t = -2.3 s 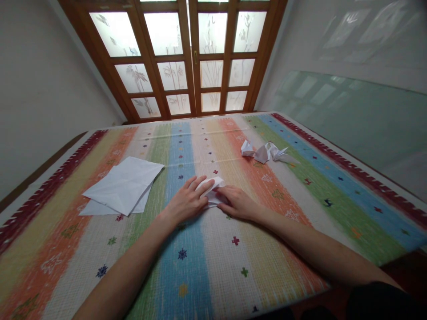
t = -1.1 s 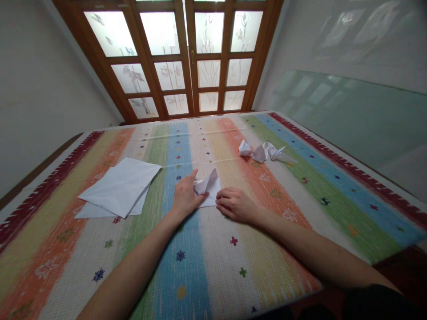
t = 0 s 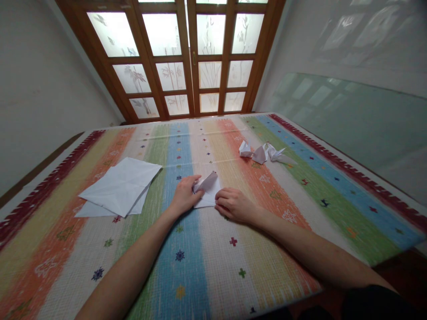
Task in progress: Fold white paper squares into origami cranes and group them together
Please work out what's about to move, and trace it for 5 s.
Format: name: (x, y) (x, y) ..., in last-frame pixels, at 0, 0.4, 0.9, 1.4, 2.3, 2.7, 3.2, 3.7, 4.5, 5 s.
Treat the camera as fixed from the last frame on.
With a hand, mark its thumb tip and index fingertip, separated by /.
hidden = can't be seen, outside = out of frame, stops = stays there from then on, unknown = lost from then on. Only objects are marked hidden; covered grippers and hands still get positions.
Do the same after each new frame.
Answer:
partly folded white origami paper: (207, 191) (207, 192) (206, 192) (206, 192) (205, 201) (206, 187) (210, 186) stops
left hand: (201, 191)/(202, 178) (198, 187)/(197, 188) (196, 183)/(197, 184) (195, 184)/(198, 183) (199, 185)/(199, 189) (204, 197)/(205, 197) (203, 198)/(200, 200) (203, 199)/(200, 201) (204, 197)/(200, 200) (205, 193)/(202, 194)
right hand: (215, 206)/(218, 209) (215, 207)/(218, 209) (214, 211)/(212, 208) (214, 206)/(204, 203) (217, 205)/(217, 205) (215, 194)/(217, 195) (223, 191)/(225, 192) (225, 184)/(228, 188) (215, 185)/(219, 188) (219, 185)/(227, 167)

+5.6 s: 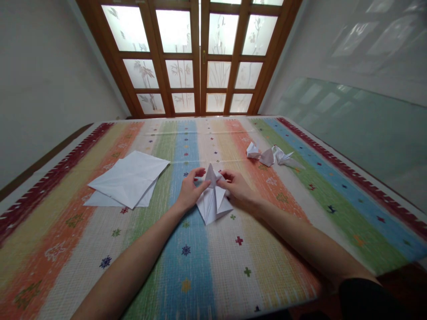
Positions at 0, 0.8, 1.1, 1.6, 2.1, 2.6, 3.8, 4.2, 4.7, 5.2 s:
partly folded white origami paper: (212, 197) (207, 215) (204, 216) (203, 217) (210, 202) (213, 209) (214, 200) (215, 184) stops
left hand: (209, 181)/(207, 172) (205, 175)/(205, 177) (206, 175)/(205, 175) (205, 176)/(206, 180) (194, 173)/(209, 181) (212, 204)/(211, 202) (211, 196)/(212, 179) (200, 182)/(202, 182) (213, 198)/(211, 185) (214, 199)/(209, 176)
right hand: (217, 181)/(215, 180) (210, 192)/(211, 191) (210, 193)/(209, 192) (209, 197)/(207, 196) (217, 188)/(215, 191) (220, 205)/(213, 208) (216, 191)/(219, 188) (225, 183)/(223, 183) (224, 195)/(218, 190) (229, 190)/(228, 177)

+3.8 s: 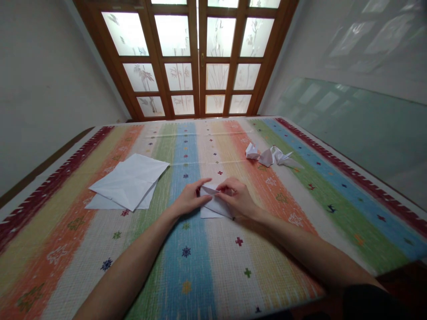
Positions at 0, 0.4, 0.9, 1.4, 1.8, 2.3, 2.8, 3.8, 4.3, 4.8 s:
partly folded white origami paper: (213, 201) (214, 186) stops
left hand: (211, 197)/(211, 181) (200, 183)/(202, 184) (213, 199)/(211, 186) (214, 200)/(209, 178) (214, 201)/(209, 178) (213, 200)/(207, 176) (204, 183)/(203, 172) (208, 190)/(207, 176) (212, 192)/(207, 177) (208, 191)/(205, 176)
right hand: (216, 192)/(218, 189) (225, 184)/(222, 184) (224, 196)/(218, 191) (229, 191)/(227, 178) (225, 184)/(228, 187) (214, 198)/(209, 195) (216, 198)/(207, 193) (231, 199)/(219, 198) (222, 199)/(220, 200) (222, 202)/(219, 202)

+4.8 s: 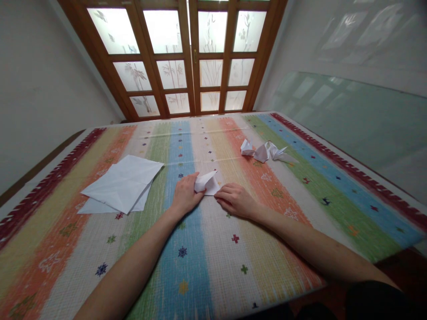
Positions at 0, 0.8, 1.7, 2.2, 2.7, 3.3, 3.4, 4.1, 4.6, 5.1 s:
partly folded white origami paper: (207, 184) (209, 184) (212, 183) (212, 186) (211, 183) (208, 186) (205, 187) (214, 188) (205, 210) (201, 208)
left hand: (203, 189)/(200, 175) (198, 186)/(200, 179) (208, 195)/(208, 196) (209, 197)/(205, 199) (209, 196)/(204, 197) (205, 190)/(202, 193) (204, 191)/(201, 193) (199, 191)/(204, 190) (200, 177)/(201, 183) (203, 178)/(202, 180)
right hand: (217, 200)/(215, 200) (225, 192)/(216, 189) (220, 187)/(215, 183) (223, 189)/(220, 195) (218, 187)/(221, 188) (209, 184)/(213, 186) (208, 185)/(206, 185) (217, 175)/(214, 175) (206, 193)/(205, 193) (208, 191)/(209, 194)

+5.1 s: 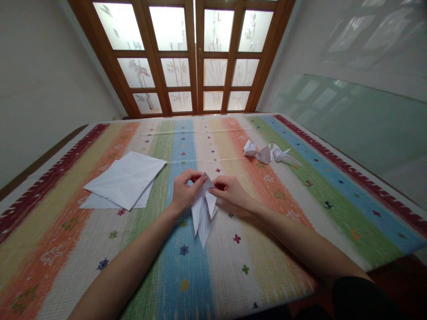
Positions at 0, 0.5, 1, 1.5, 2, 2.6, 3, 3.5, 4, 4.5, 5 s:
partly folded white origami paper: (204, 207) (203, 208) (204, 207) (208, 202) (208, 204) (210, 202) (209, 201) (206, 200) (210, 198) stops
left hand: (206, 177)/(205, 179) (204, 175)/(202, 178) (202, 175)/(202, 180) (205, 183)/(208, 189) (208, 205)/(211, 192) (206, 199)/(211, 185) (192, 200)/(200, 193) (196, 193)/(200, 196) (201, 195)/(198, 197) (202, 190)/(198, 194) (200, 195)/(201, 197)
right hand: (210, 191)/(212, 193) (211, 192)/(211, 195) (211, 192)/(210, 195) (216, 192)/(210, 194) (211, 210)/(215, 209) (214, 241)/(210, 228) (221, 197)/(209, 193) (214, 195)/(210, 196) (216, 191)/(219, 194) (214, 188)/(221, 191) (219, 193)/(219, 196)

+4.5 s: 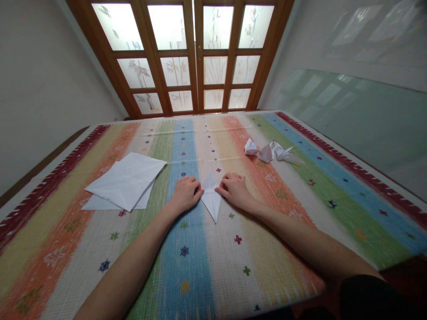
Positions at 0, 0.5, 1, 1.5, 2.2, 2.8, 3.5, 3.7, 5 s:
left hand: (203, 190)/(199, 194) (200, 195)/(201, 197) (205, 198)/(206, 200) (204, 188)/(200, 194) (203, 188)/(202, 184) (201, 192)/(210, 182) (204, 189)/(214, 181) (204, 188)/(213, 180) (207, 191)/(213, 187)
right hand: (215, 188)/(222, 191) (220, 194)/(220, 196) (220, 195)/(220, 196) (217, 186)/(220, 191) (218, 187)/(223, 188) (223, 198)/(220, 196) (223, 199)/(222, 199) (223, 199)/(222, 199) (214, 180)/(210, 177)

